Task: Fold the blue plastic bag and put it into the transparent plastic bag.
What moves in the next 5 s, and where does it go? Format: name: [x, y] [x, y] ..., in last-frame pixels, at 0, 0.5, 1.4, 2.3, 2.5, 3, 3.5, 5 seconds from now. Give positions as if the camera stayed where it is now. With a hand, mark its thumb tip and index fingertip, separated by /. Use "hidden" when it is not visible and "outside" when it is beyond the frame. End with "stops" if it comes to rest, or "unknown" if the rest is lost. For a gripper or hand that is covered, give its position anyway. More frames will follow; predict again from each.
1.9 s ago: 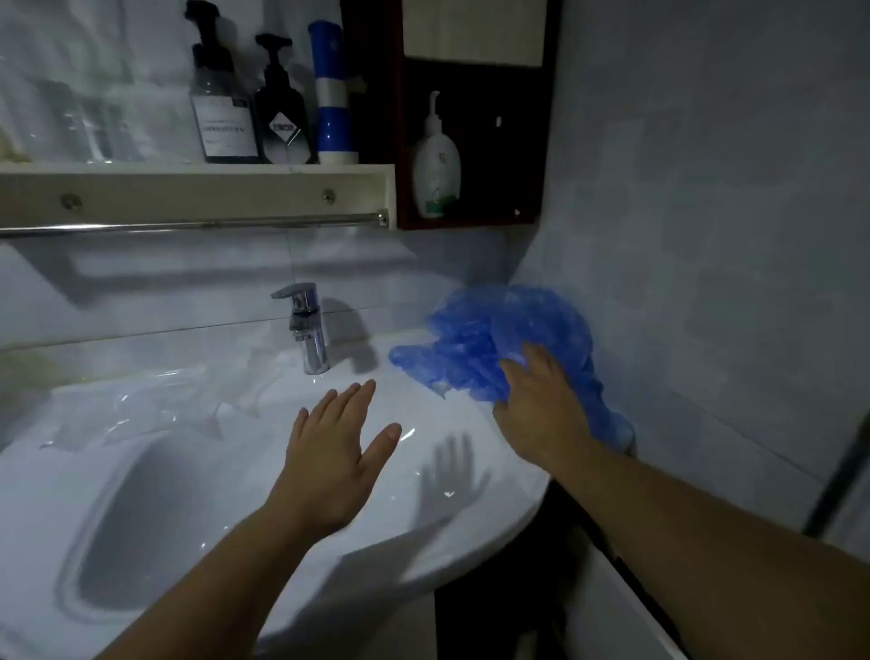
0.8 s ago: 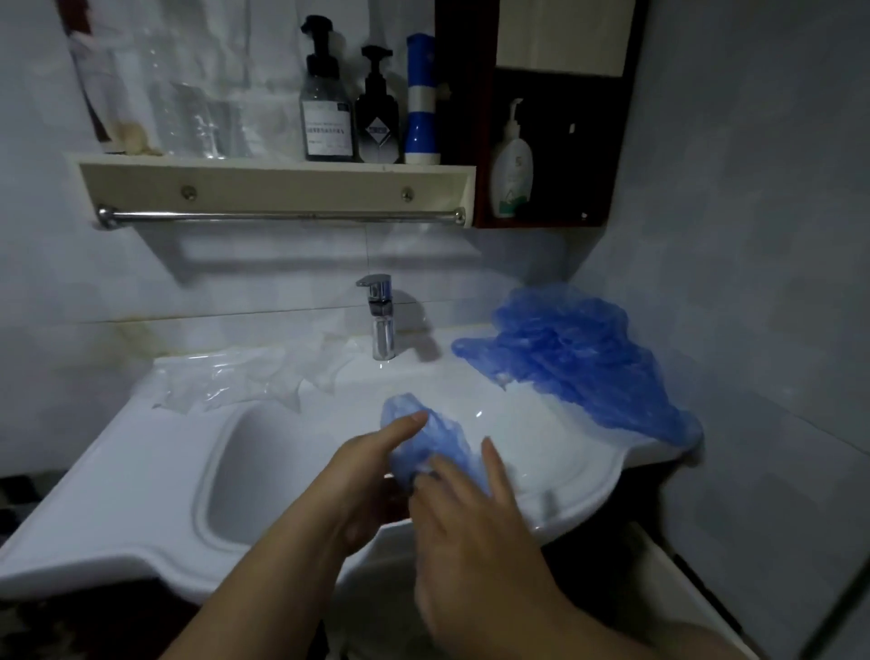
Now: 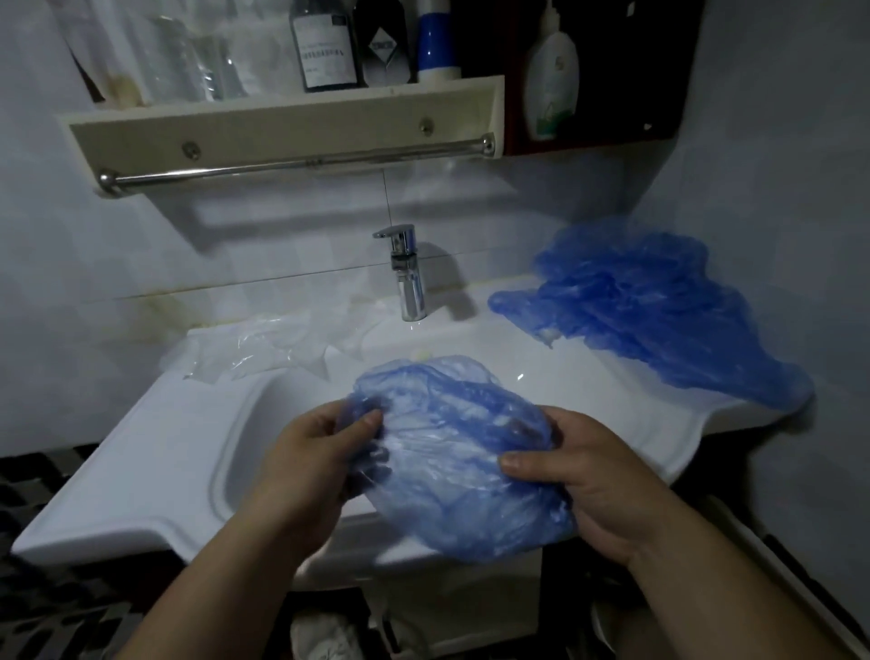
blue plastic bag: [453, 456] [447, 460] [495, 495] [488, 511] [480, 492] [458, 480] [490, 479] [493, 517]
left hand: [379, 418]/[393, 411] [379, 438]/[381, 410] [462, 410]/[453, 379] [428, 527]/[437, 549] [423, 499]/[421, 533] [388, 470]/[382, 441] [475, 478]/[474, 447] [473, 557]/[478, 528]
right hand: [498, 467]/[483, 430] [503, 451]/[503, 402] [534, 478]/[555, 447] [553, 579]/[516, 501] [528, 512]/[517, 479] [510, 435]/[531, 451] [509, 446]/[516, 418] [480, 579]/[471, 451]

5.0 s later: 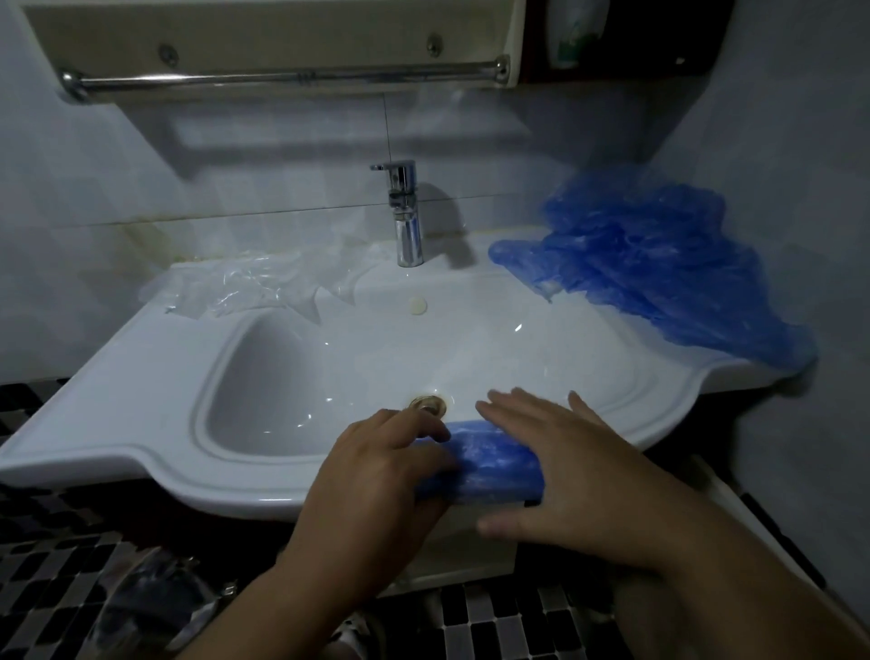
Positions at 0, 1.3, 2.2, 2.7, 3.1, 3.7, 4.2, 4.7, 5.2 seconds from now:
blue plastic bag: [483, 460] [469, 439] [456, 451] [480, 451] [463, 441] [430, 445] [475, 438] [438, 444] [440, 451]
left hand: [459, 497]/[466, 470] [426, 414]/[428, 369] [459, 496]/[436, 424] [450, 501]/[452, 471] [422, 431]/[427, 433] [339, 433]/[343, 413] [487, 514]/[477, 401] [447, 508]/[431, 431] [407, 438]/[433, 425]
right hand: [466, 517]/[463, 394] [521, 401]/[522, 383] [488, 484]/[482, 400] [509, 486]/[489, 429] [506, 415]/[500, 406] [485, 404]/[493, 396] [491, 408]/[491, 407] [460, 472]/[452, 404] [475, 460]/[461, 421]

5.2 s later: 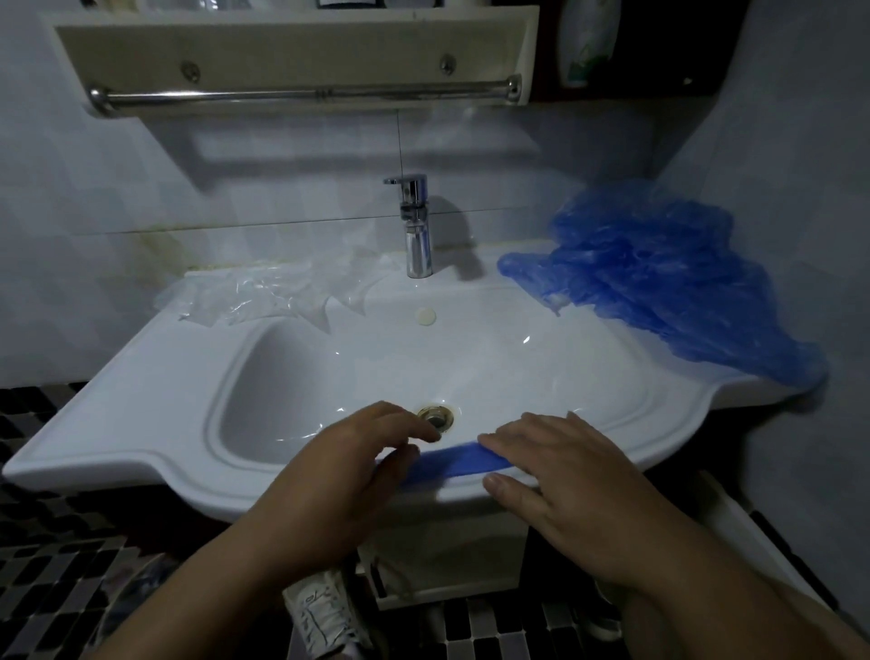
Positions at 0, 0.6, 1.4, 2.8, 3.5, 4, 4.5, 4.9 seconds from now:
blue plastic bag: [451, 463] [473, 488] [477, 484] [468, 454] [462, 449] stops
left hand: [420, 449]/[445, 437] [450, 480]/[476, 468] [465, 497]/[475, 460] [469, 463]/[472, 467] [461, 502]/[468, 490] [454, 461]/[461, 449] [482, 481]/[480, 482] [445, 459]/[463, 451]
right hand: [488, 473]/[472, 432] [506, 465]/[466, 421] [495, 487]/[503, 510] [477, 469]/[489, 482] [482, 496]/[482, 500] [467, 463]/[471, 462] [480, 486]/[483, 493] [469, 459]/[472, 462]

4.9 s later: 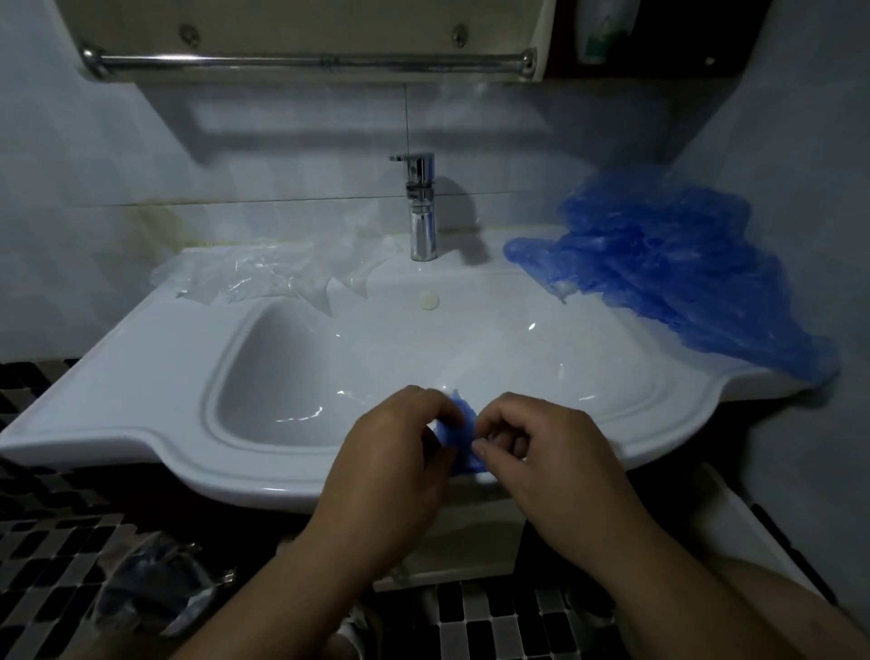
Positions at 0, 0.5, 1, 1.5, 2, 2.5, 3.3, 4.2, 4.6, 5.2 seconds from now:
blue plastic bag: [462, 435] [463, 439] [451, 435] [460, 452] [455, 449] [454, 448] [440, 330] [504, 311] [491, 334] [456, 362]
transparent plastic bag: [353, 263] [353, 263] [353, 263] [353, 263] [353, 263] [353, 263] [353, 263] [390, 292] [398, 344] [410, 354]
left hand: [449, 444]/[468, 436] [460, 462]/[466, 445] [439, 413]/[448, 426] [462, 472]/[461, 471] [447, 426]/[442, 423] [440, 417]/[437, 425] [390, 314]/[384, 299] [369, 317]/[347, 303] [371, 346]/[360, 312] [393, 322]/[391, 297]
right hand: [473, 445]/[477, 448] [471, 460]/[480, 472] [462, 439]/[452, 431] [459, 483]/[468, 473] [466, 412]/[473, 442] [445, 458]/[439, 436] [443, 331]/[443, 332] [505, 311]/[503, 306] [490, 340]/[489, 332] [455, 370]/[462, 355]

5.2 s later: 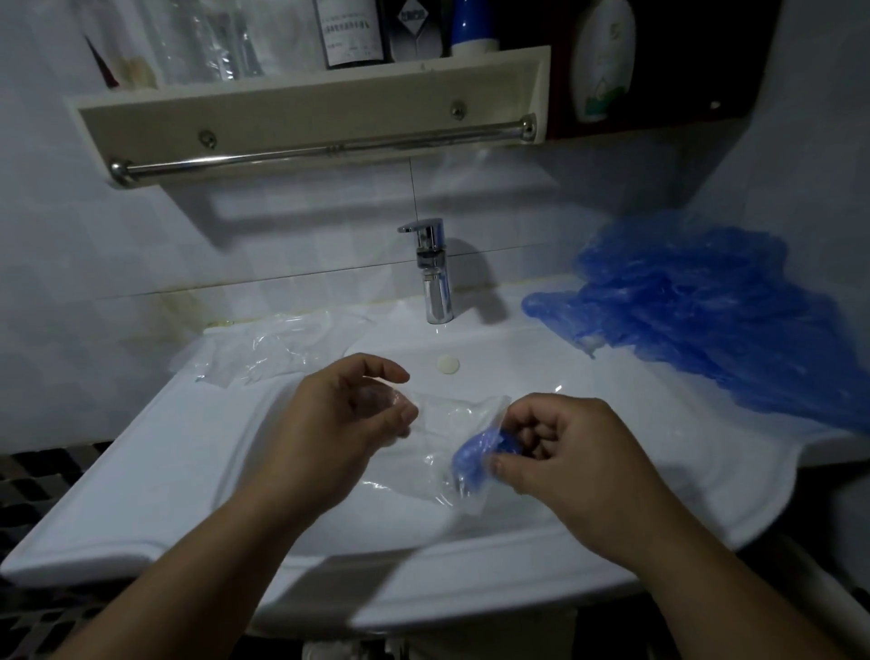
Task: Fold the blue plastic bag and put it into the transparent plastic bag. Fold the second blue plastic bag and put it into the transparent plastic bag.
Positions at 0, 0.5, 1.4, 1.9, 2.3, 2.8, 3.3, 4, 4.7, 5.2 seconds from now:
blue plastic bag: [481, 455] [485, 450] [481, 448] [482, 454] [462, 456] [448, 448] [425, 440] [195, 393] [170, 443] [170, 443]
transparent plastic bag: [430, 446] [438, 443] [483, 431] [495, 438] [480, 449] [477, 454] [464, 445] [253, 378] [213, 424] [213, 424]
blue plastic bag: hidden hidden hidden hidden hidden hidden hidden hidden [836, 377] [858, 365]
left hand: [410, 409]/[406, 383] [420, 400]/[411, 372] [444, 425]/[454, 409] [474, 452]/[474, 422] [462, 474]/[458, 431] [467, 480]/[459, 421] [457, 466]/[449, 440] [225, 384]/[165, 385] [448, 373]/[415, 317] [529, 413]/[512, 365]
right hand: [481, 464]/[488, 448] [499, 450]/[486, 431] [492, 441]/[490, 426] [489, 433]/[508, 440] [499, 457]/[467, 448] [469, 477]/[439, 466] [509, 464]/[469, 421] [485, 460]/[455, 451] [606, 382]/[602, 344] [761, 396]/[768, 427]

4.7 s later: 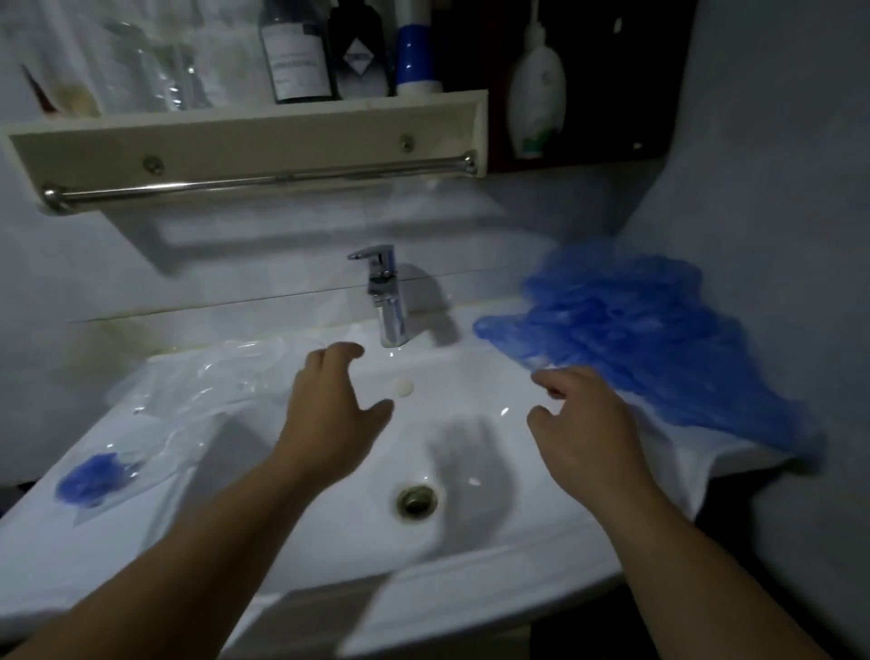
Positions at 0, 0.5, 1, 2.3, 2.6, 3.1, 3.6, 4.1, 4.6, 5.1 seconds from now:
blue plastic bag: [727, 395] [746, 384] [734, 367] [483, 486] [490, 500] [498, 609] [459, 559] [445, 561] [488, 567] [532, 529]
left hand: [390, 400]/[358, 345] [468, 437]/[453, 390] [547, 420]/[539, 407] [382, 468]/[358, 416] [398, 578]/[423, 451] [426, 640]/[432, 611] [418, 608]/[408, 522] [348, 540]/[323, 463] [481, 592]/[467, 508] [461, 622]/[450, 598]
right hand: [538, 404]/[535, 368] [675, 412]/[683, 441] [682, 435]/[673, 406] [539, 459]/[526, 450] [551, 488]/[534, 474] [606, 569]/[550, 555] [529, 548]/[515, 527] [523, 496]/[518, 454] [537, 497]/[520, 464] [386, 564]/[397, 541]

